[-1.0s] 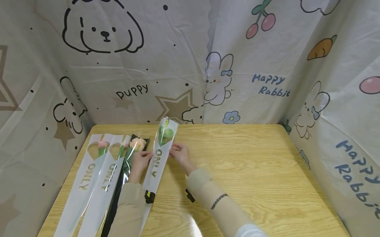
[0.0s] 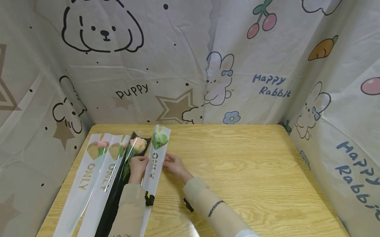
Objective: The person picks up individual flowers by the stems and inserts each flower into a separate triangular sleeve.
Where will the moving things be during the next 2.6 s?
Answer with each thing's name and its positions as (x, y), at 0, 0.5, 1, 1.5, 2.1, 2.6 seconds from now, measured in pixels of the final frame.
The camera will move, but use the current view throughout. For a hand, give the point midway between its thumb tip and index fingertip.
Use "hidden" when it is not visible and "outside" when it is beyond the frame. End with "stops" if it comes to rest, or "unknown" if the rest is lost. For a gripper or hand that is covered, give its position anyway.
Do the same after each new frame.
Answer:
left hand: (146, 157) (146, 157) (147, 151) (149, 131) (172, 110) (177, 127)
right hand: (161, 157) (160, 157) (170, 157) (203, 141) (216, 109) (213, 122)

